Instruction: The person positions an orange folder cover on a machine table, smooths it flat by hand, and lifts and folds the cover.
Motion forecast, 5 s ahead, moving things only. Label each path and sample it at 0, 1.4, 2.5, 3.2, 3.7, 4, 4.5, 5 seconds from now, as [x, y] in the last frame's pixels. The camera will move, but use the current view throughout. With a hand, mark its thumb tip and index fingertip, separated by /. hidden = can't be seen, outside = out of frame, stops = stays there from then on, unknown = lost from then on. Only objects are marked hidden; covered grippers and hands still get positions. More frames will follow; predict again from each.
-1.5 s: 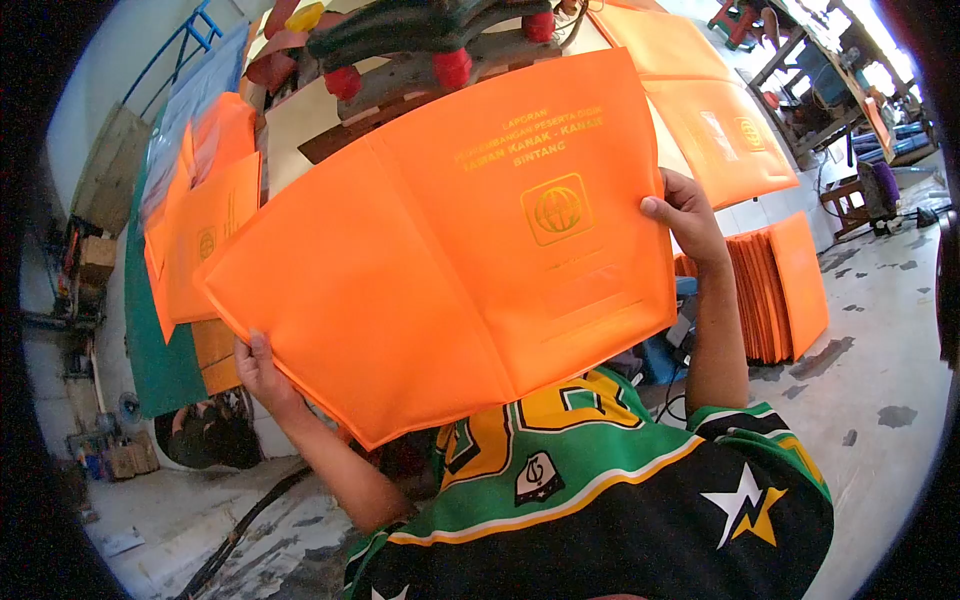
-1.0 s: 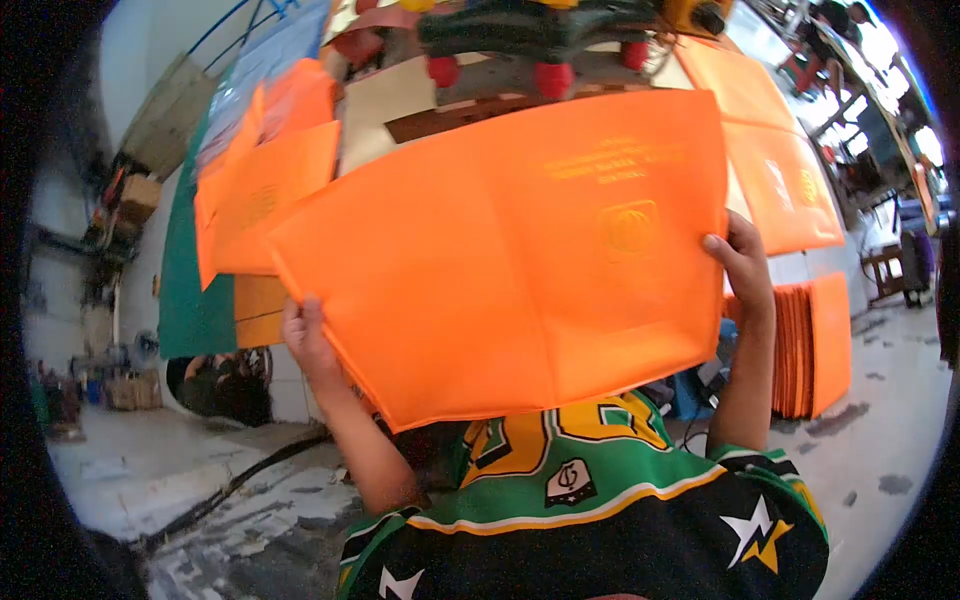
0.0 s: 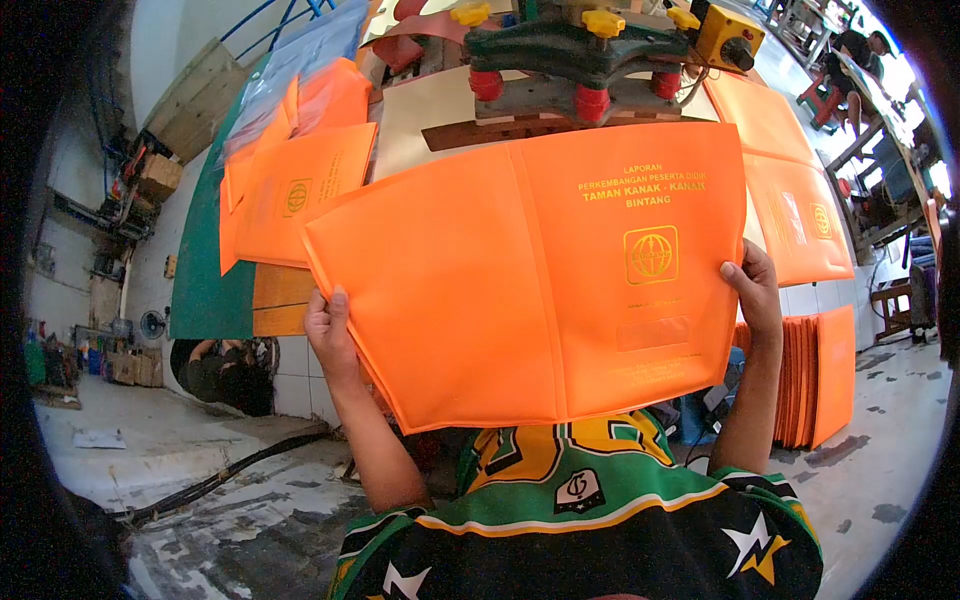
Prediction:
orange folder cover with gold print: [535, 279] [534, 280] [544, 256] [526, 285] [535, 334] [562, 360] [533, 349] [504, 241]
left hand: [335, 286]/[346, 280] [335, 287]/[346, 284] [287, 309]/[290, 289] [262, 313]/[261, 300] [539, 342]/[489, 215] [557, 379]/[526, 350] [435, 283]/[406, 267] [113, 177]/[112, 166]
right hand: [724, 266]/[713, 249] [728, 253]/[717, 260] [715, 256]/[710, 244] [682, 278]/[681, 218] [637, 371]/[581, 381] [643, 393]/[583, 400] [647, 367]/[637, 319] [714, 273]/[710, 259]

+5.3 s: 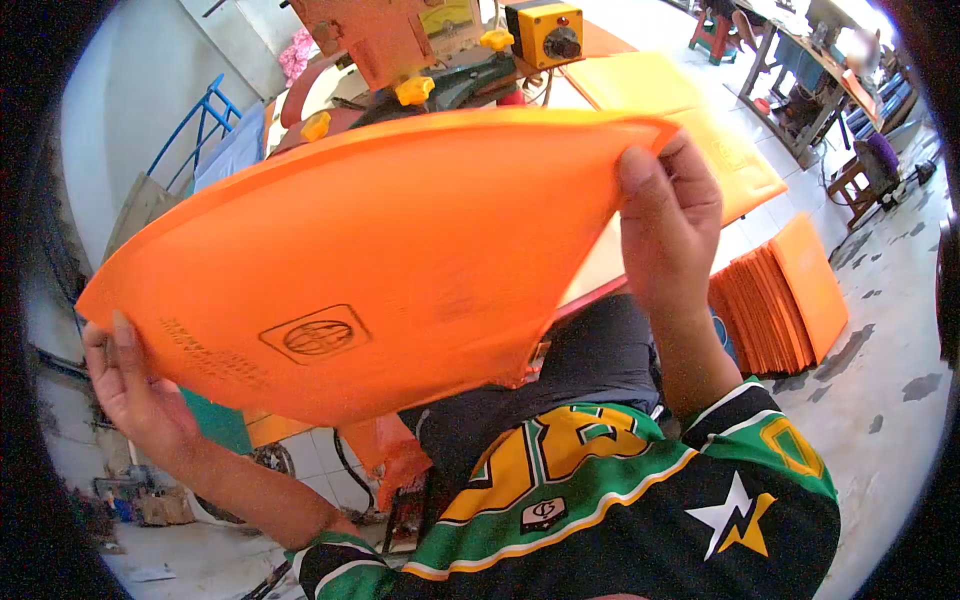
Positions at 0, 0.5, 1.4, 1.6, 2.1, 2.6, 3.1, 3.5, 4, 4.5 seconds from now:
orange folder cover with gold print: [375, 267] [443, 250] [525, 289] [538, 297] [536, 281] [554, 278] [558, 281] [545, 274] [540, 273] [557, 260]
left hand: [115, 328]/[113, 319] [213, 320]/[211, 316] [345, 292]/[346, 295] [397, 264]/[392, 277] [412, 245]/[401, 248] [526, 254]/[521, 204] [535, 259]/[525, 206] [523, 258]/[504, 201] [483, 268]/[467, 215] [490, 237]/[479, 192]
right hand: [633, 151]/[619, 130] [648, 103]/[635, 100] [655, 113]/[650, 129] [607, 148]/[609, 160] [591, 149]/[600, 156] [592, 149]/[601, 143] [548, 238]/[532, 192] [557, 228]/[557, 176] [574, 209]/[582, 160] [581, 181]/[588, 137]

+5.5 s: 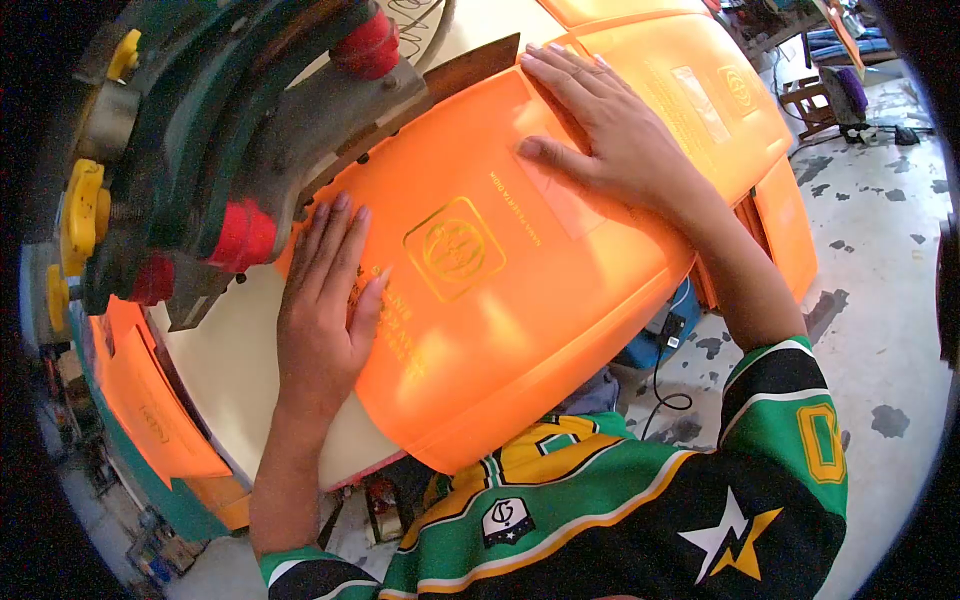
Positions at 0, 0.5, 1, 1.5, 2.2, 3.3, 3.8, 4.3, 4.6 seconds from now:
orange folder cover with gold print: [498, 277] [510, 258] [519, 246] [501, 262] [521, 236] [475, 270] [469, 283] stops
left hand: [375, 278]/[361, 209] [374, 287]/[363, 216] [373, 313]/[354, 241] [366, 318]/[341, 251] [365, 325]/[339, 259] [360, 270]/[342, 204] [370, 270]/[344, 209] stops
right hand: [528, 146]/[534, 56] [535, 150]/[541, 58] [539, 164]/[548, 68] unknown

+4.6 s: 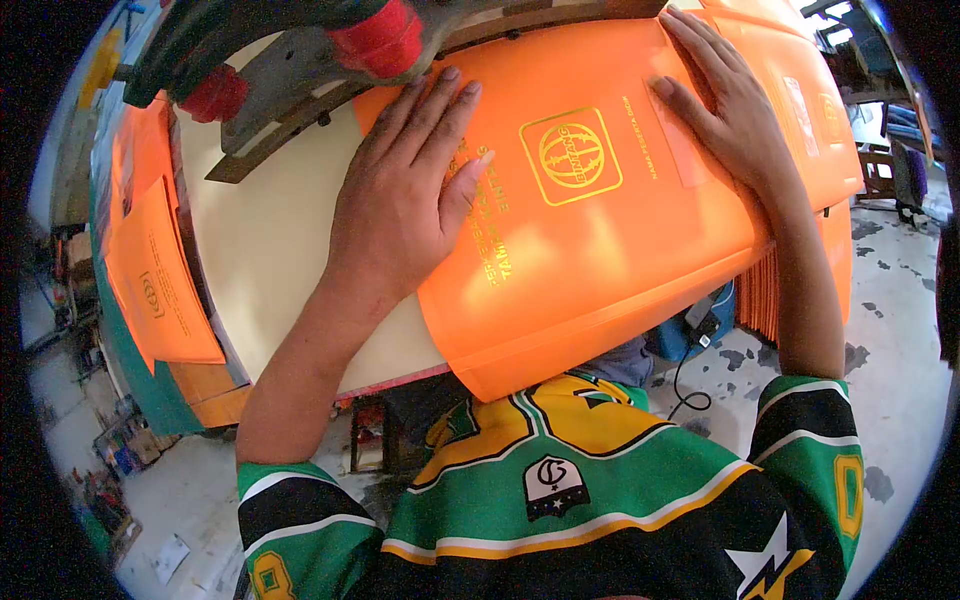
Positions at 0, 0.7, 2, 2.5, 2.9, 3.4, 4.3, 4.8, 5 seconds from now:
orange folder cover with gold print: [578, 210] [577, 214] [609, 207] [629, 201] [638, 195] [674, 177] [645, 181] [596, 201] [578, 211]

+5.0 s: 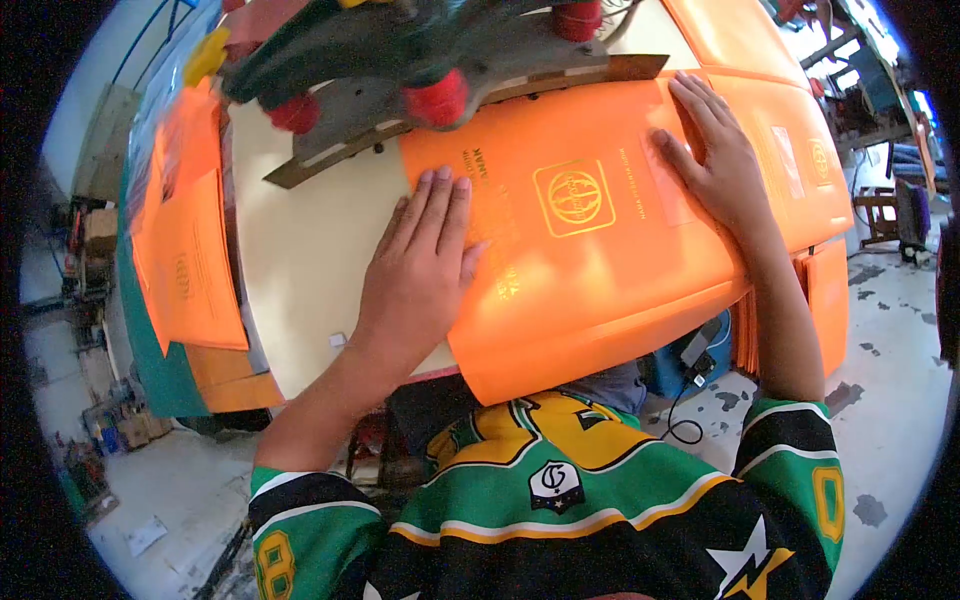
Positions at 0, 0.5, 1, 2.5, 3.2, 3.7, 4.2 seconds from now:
orange folder cover with gold print: [578, 243] [562, 272] [585, 275] [588, 291] [590, 289] [588, 293] [582, 293]
left hand: [471, 246]/[460, 181] [472, 333]/[457, 278] [493, 386]/[474, 374] [522, 420]/[526, 406] stops

